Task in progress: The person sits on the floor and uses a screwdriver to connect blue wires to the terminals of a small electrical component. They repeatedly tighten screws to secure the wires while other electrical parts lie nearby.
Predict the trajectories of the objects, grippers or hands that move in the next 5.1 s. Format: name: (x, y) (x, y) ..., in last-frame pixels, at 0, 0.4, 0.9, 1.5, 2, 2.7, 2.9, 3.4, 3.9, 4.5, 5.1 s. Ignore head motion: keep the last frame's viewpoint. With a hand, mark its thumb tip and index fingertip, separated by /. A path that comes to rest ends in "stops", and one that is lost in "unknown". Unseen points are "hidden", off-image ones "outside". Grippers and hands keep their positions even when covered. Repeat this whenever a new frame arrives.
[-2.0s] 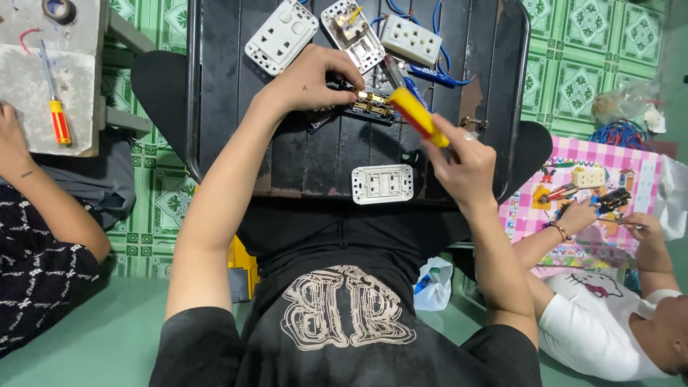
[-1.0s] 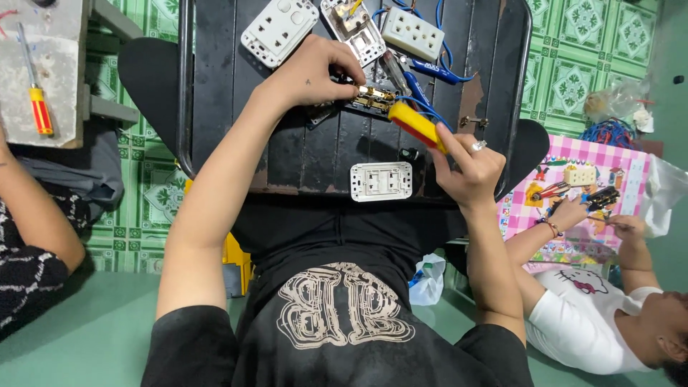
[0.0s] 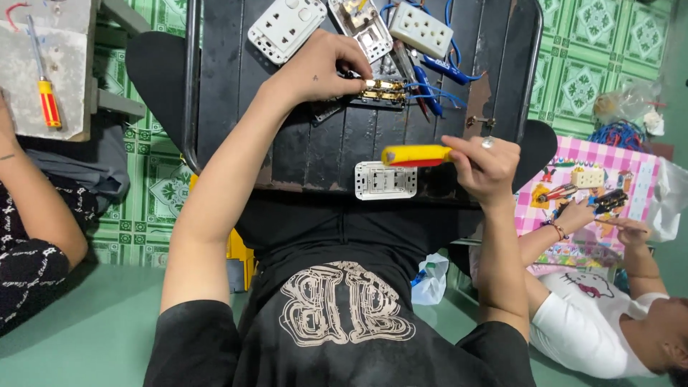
yellow and red screwdriver: (432, 156) (457, 115) (463, 111) (462, 107) (468, 105) (465, 108) (464, 108) (462, 108) (462, 109) (466, 111) (509, 42)
black socket module with brass terminals and blue wires: (381, 92) (380, 92) (381, 90) (400, 97) (403, 93) (408, 91) (408, 92) (403, 93) (393, 93) (382, 93) (384, 94)
left hand: (366, 81)/(369, 83) (365, 80)/(373, 81) (363, 81)/(371, 82) (398, 99)/(399, 86) (402, 83)/(390, 92) (397, 83)/(393, 93) (394, 83)/(392, 93) (389, 88)/(397, 92) (390, 104)/(406, 77) (360, 94)/(355, 94) (364, 96)/(368, 88)
right hand: (455, 150)/(444, 138) (475, 118)/(466, 110) (469, 129)/(479, 104) (470, 123)/(479, 104) (473, 122)/(483, 103) (472, 124)/(479, 106) (470, 124)/(478, 106) (468, 124)/(475, 106) (471, 124)/(477, 107) (475, 126)/(481, 110) (517, 59)/(524, 37)

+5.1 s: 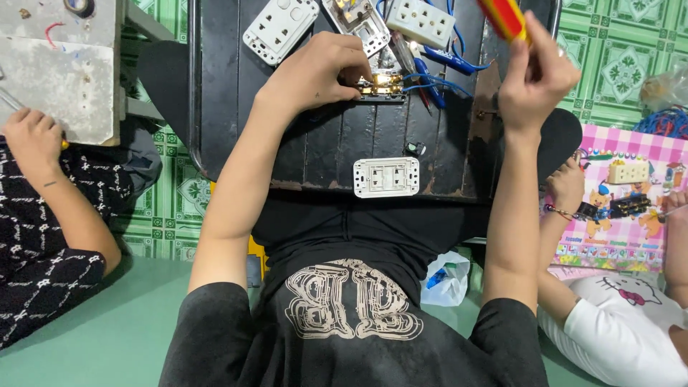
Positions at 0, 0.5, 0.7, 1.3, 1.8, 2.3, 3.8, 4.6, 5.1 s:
yellow and red screwdriver: (512, 24) (495, 36) (493, 38) (524, 34) (520, 34) (518, 34) (419, 91) (391, 90) (420, 79)
black socket module with brass terminals and blue wires: (380, 87) (382, 82) (379, 83) (372, 83) (378, 81) (380, 80) (369, 78) (361, 77) (371, 80)
left hand: (360, 90)/(362, 81) (361, 82)/(369, 83) (360, 97)/(363, 83) (350, 49)/(360, 52) (377, 85)/(367, 85) (371, 89)/(370, 88) (360, 66)/(357, 66) stops
right hand: (521, 42)/(528, 17) (492, 50)/(498, 27) (490, 47)/(496, 26) (520, 39)/(524, 17) (516, 39)/(517, 19) (516, 38)/(515, 18) (452, 90)/(447, 82) (437, 88)/(431, 81) (466, 79)/(458, 68)

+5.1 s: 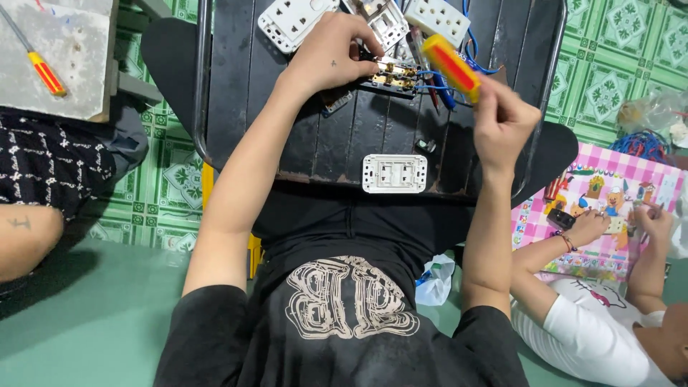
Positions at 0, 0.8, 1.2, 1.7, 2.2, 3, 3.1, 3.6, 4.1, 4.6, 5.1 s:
yellow and red screwdriver: (461, 78) (472, 71) (492, 57) (477, 76) (493, 78) stops
black socket module with brass terminals and blue wires: (389, 77) (399, 78) (391, 75) (404, 78) (442, 81) (446, 85) (430, 87) (425, 84) (423, 80) (420, 68) (401, 103)
left hand: (381, 63)/(377, 61) (405, 71)/(400, 64) (396, 109)/(397, 63) (387, 86)/(392, 79) (443, 90)/(447, 70) (439, 92)/(447, 85) (446, 112)/(453, 64) (436, 91)/(461, 49) (429, 83)/(452, 54) (426, 73)/(438, 28) (395, 123)/(422, 88)
right hand: (485, 85)/(477, 74) (490, 86)/(487, 73) (486, 78)/(501, 54) (481, 90)/(491, 74) (490, 97)/(506, 62) (452, 98)/(451, 72) (451, 92)/(450, 73) (439, 94)/(445, 79) (433, 93)/(432, 79) (500, 82)/(488, 72) (545, 36)/(527, 39)

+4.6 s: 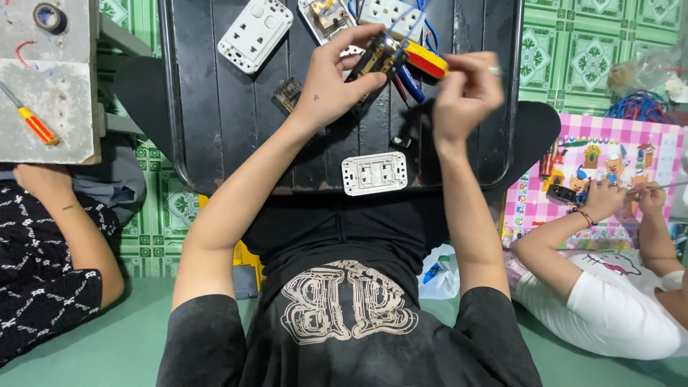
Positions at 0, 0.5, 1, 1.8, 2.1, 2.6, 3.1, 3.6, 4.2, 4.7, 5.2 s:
yellow and red screwdriver: (436, 67) (436, 67) (441, 68) (521, 33) (469, 32) (462, 32) (468, 30) stops
black socket module with brass terminals and blue wires: (375, 70) (368, 104) stops
left hand: (383, 73)/(385, 29) (366, 125)/(386, 87) (325, 43)/(346, 35) (364, 61)/(358, 58) (366, 64)/(366, 59) (367, 63)/(362, 56) (378, 67)/(377, 52) (385, 63)/(381, 62) (387, 64)/(379, 66) (388, 66)/(384, 67) (384, 60)/(379, 61)
right hand: (459, 71)/(444, 63) (496, 19)/(480, 25) (414, 73)/(431, 52) (551, 26)/(552, 1) (483, 19)/outside (470, 23)/(490, 3) (490, 27)/outside (500, 29)/(520, 1) (501, 28)/(506, 2) (502, 28)/outside (499, 28)/(491, 8)

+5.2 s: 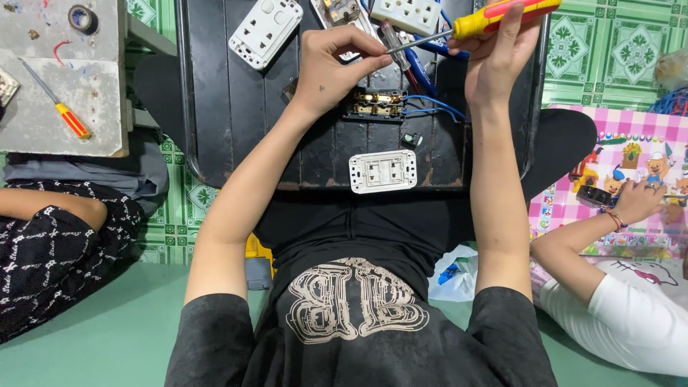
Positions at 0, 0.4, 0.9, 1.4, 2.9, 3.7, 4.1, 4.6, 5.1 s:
yellow and red screwdriver: (479, 23) (485, 24) (484, 29) (461, 61) (414, 84) (401, 92) (415, 84) (411, 74) (408, 99)
left hand: (390, 55)/(384, 56) (396, 63)/(389, 61) (394, 82)/(401, 53) (372, 107)/(412, 85) (392, 120)/(393, 108) (400, 120)/(399, 108) (395, 118)/(385, 99) (402, 110)/(386, 95) (399, 112)/(402, 86)
right hand: (519, 17)/outside (521, 27)/outside (498, 38)/outside (463, 80)/(497, 14) (389, 102)/(422, 56) (385, 106)/(388, 94) (391, 101)/(389, 91) (388, 100)/(390, 90) (385, 121)/(388, 106)

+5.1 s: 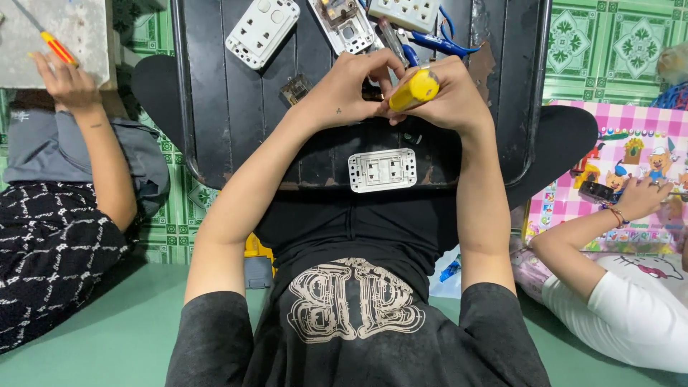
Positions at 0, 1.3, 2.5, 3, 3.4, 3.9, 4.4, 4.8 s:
yellow and red screwdriver: (409, 95) (417, 77) (473, 13) (482, 12) (487, 13) (487, 14) (482, 29) (459, 43)
black socket module with brass terminals and blue wires: (373, 94) (379, 98) (383, 98) (383, 98) (383, 98) (383, 98) (383, 98) (395, 98)
left hand: (400, 109)/(403, 81) (392, 121)/(395, 87) (360, 47)/(357, 45) (382, 66)/(376, 49) (395, 61)/(395, 54) (395, 62)/(392, 53) (399, 76)/(403, 59) (383, 101)/(418, 60)
right hand: (386, 118)/(388, 102) (394, 95)/(399, 73) (460, 15)/outside (470, 10)/outside (483, 11)/outside (481, 14)/outside (468, 31)/(493, 5) (427, 66)/(459, 17)

